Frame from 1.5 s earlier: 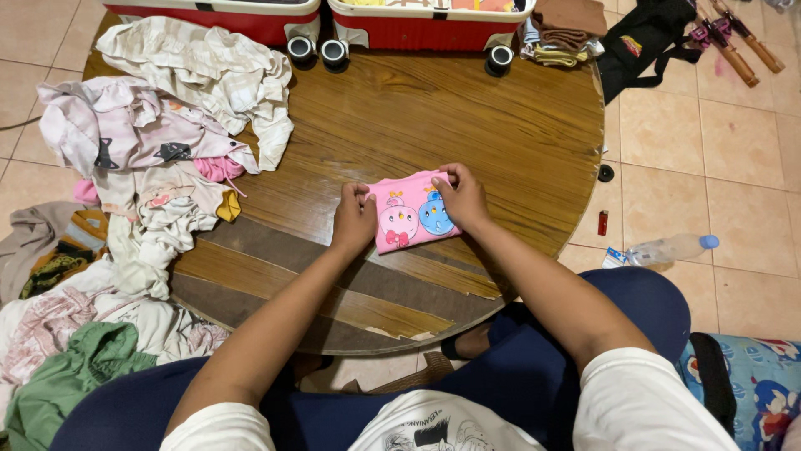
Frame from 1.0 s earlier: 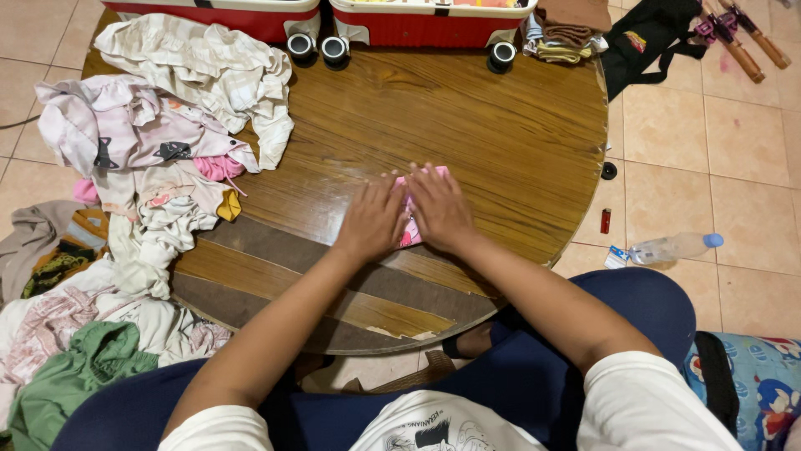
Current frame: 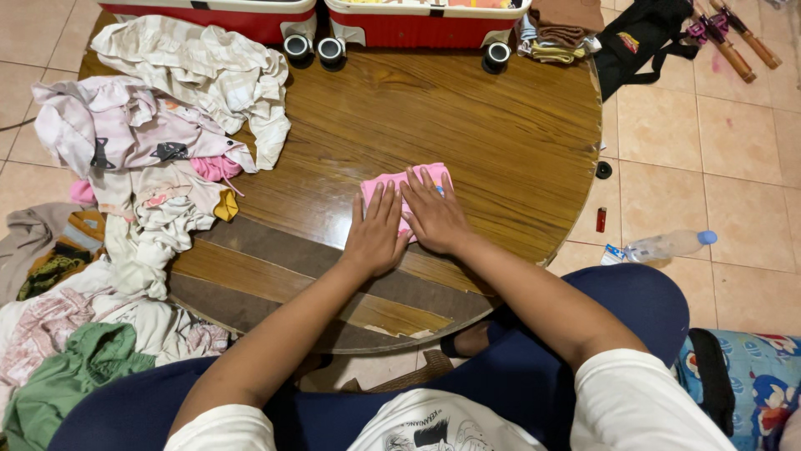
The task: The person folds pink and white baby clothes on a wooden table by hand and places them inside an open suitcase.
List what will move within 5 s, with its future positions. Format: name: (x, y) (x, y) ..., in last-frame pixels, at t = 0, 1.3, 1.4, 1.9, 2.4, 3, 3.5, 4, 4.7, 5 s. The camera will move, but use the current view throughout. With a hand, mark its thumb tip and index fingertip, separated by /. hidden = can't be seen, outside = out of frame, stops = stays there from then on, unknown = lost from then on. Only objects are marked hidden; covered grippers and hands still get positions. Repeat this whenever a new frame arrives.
pink folded baby shirt: (407, 203) (411, 197) (412, 197) (420, 195) (417, 193) (414, 209) (418, 182) (422, 169) (434, 83) outside
left hand: (411, 233)/(398, 189) (381, 218)/(380, 177) (382, 231)/(391, 187) (390, 229)/(389, 218) (386, 213)/(382, 187) (391, 196)/(392, 196) (397, 169)/(394, 156) (366, 103)/(400, 143) (397, 91)/(388, 61) (395, 6)/outside
right hand: (405, 217)/(403, 179) (432, 186)/(442, 150) (418, 202)/(424, 160) (409, 244)/(399, 187) (422, 222)/(401, 190) (432, 188)/(412, 193) (452, 164)/(439, 162) (448, 148)/(438, 140) (470, 80)/(462, 70) outside

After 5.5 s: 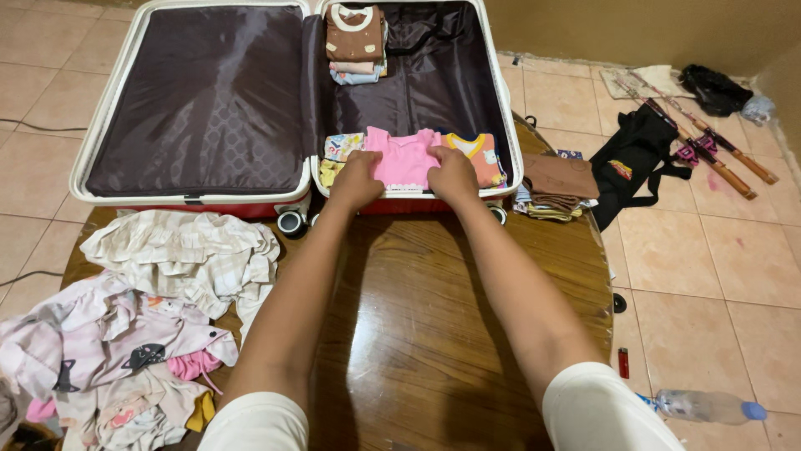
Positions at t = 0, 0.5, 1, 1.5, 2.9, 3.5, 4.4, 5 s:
pale pinkish-white cat-print baby garment: (106, 336) (106, 336) (106, 336) (106, 336) (106, 336) (112, 346) (107, 365) (136, 369)
left hand: (375, 184)/(377, 156) (383, 178)/(381, 150) (380, 183)/(376, 159) (385, 217)/(367, 183) (84, 438)/(66, 416) (112, 433)/(75, 405) (82, 426)/(84, 404) (82, 430)/(70, 391)
right hand: (437, 171)/(429, 150) (434, 171)/(430, 140) (428, 177)/(438, 147) (414, 201)/(425, 176) (190, 378)/(170, 351) (139, 369)/(105, 328) (91, 433)/(85, 416) (91, 433)/(111, 415)

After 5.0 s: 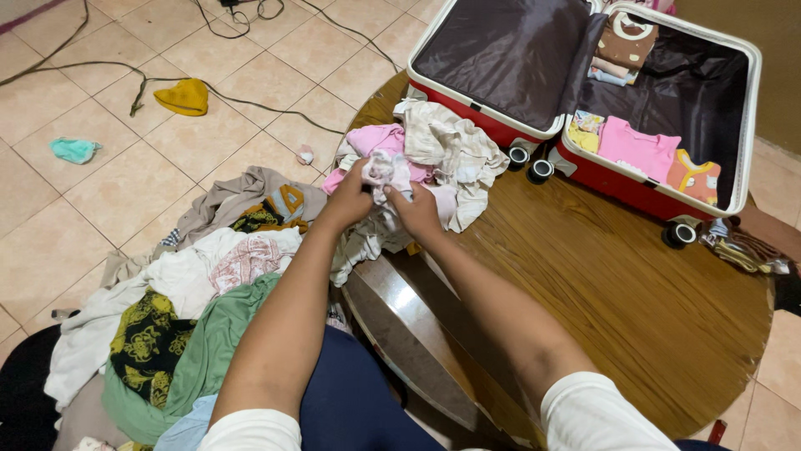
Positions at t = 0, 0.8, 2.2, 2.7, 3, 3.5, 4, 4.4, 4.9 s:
pale pinkish-white cat-print baby garment: (393, 179) (442, 209) (613, 327) (605, 327) (599, 313) (627, 278) (583, 280) (585, 270) (624, 217)
left hand: (371, 190)/(374, 163) (421, 209)/(427, 187) (573, 291)/(600, 248) (600, 288)/(608, 280) (583, 261)/(574, 261) (585, 227)/(593, 217) (513, 278)/(515, 274) (517, 236)/(509, 228) (533, 212)/(542, 195)
right hand: (386, 191)/(390, 191) (480, 237)/(483, 235) (643, 325)/(632, 299) (643, 321)/(632, 312) (645, 334)/(648, 322) (737, 297)/(739, 294) (621, 362)/(619, 346) (658, 312)/(657, 302) (708, 305)/(693, 280)

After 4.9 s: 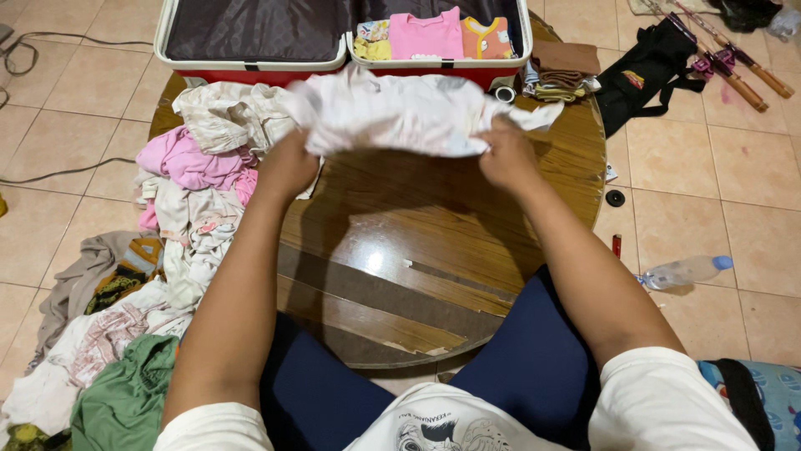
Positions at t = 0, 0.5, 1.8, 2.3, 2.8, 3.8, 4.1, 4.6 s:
pale pinkish-white cat-print baby garment: (400, 115) (409, 206) (425, 224) (428, 224) (435, 221) (417, 216) (377, 212) (394, 224)
left hand: (315, 152)/(317, 132) (351, 207)/(327, 202) (396, 193)/(396, 176) (390, 193)/(390, 175) (412, 213)/(411, 198) (354, 142)/(351, 150) (279, 149)/(273, 152) (398, 197)/(408, 167)
right hand: (495, 154)/(476, 140) (443, 224)/(464, 225) (405, 214)/(399, 197) (407, 200)/(403, 176) (432, 181)/(441, 178) (408, 196)/(426, 185) (427, 192)/(432, 186) (420, 185)/(423, 176)

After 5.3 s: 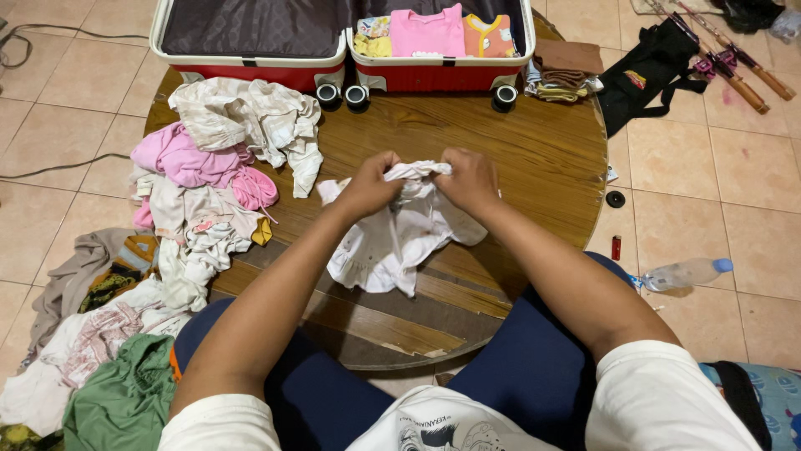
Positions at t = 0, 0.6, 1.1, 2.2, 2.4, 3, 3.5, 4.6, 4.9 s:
pale pinkish-white cat-print baby garment: (400, 223) (390, 224) (412, 218) (405, 212) (407, 210) (398, 193) (408, 197) (419, 223) (418, 225)
left hand: (411, 182)/(403, 177) (384, 168)/(379, 159) (431, 182)/(422, 192) (394, 195)/(375, 182) (384, 206)/(373, 194) (318, 145)/(313, 152) (356, 136)/(354, 140) (417, 189)/(418, 187) (411, 185)/(408, 181)
right hand: (433, 172)/(447, 170) (411, 204)/(414, 194) (447, 155)/(463, 159) (457, 134)/(455, 142) (471, 125)/(466, 133) (496, 123)/(502, 125) (461, 141)/(469, 138) (429, 181)/(434, 180) (422, 184)/(427, 186)

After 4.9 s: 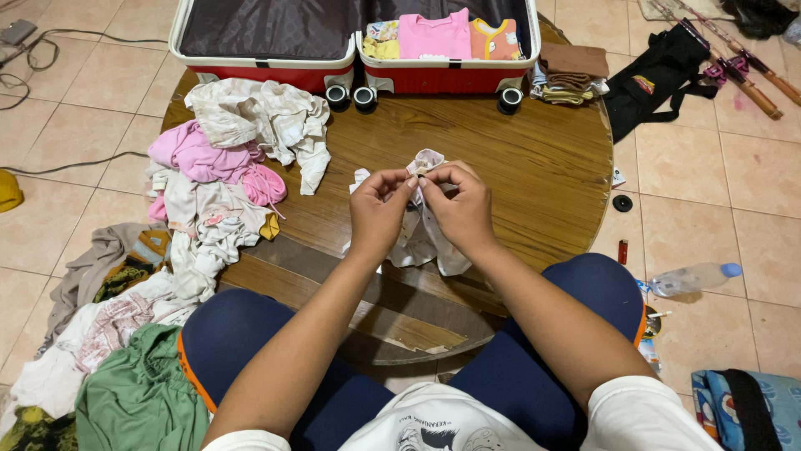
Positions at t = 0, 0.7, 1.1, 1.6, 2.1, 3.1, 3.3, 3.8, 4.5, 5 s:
pale pinkish-white cat-print baby garment: (418, 219) (413, 203) (417, 209) (420, 206) (420, 204) (421, 232) (420, 232) (417, 233) (414, 233) (416, 240)
left hand: (413, 180)/(410, 177) (375, 162)/(372, 162) (401, 177)/(402, 174) (409, 182)/(413, 178) (410, 182)/(414, 177) (415, 185)/(414, 185) (416, 184)/(416, 182) (415, 180)/(415, 177) (411, 175)/(415, 175) (414, 184)/(417, 178)
right hand: (423, 180)/(427, 182) (464, 149)/(464, 152) (417, 183)/(417, 186) (428, 174)/(428, 177) (423, 179)/(422, 183) (421, 188)/(418, 175) (423, 185)/(421, 176) (434, 181)/(427, 174) (427, 179)/(428, 171) (426, 183)/(429, 178)

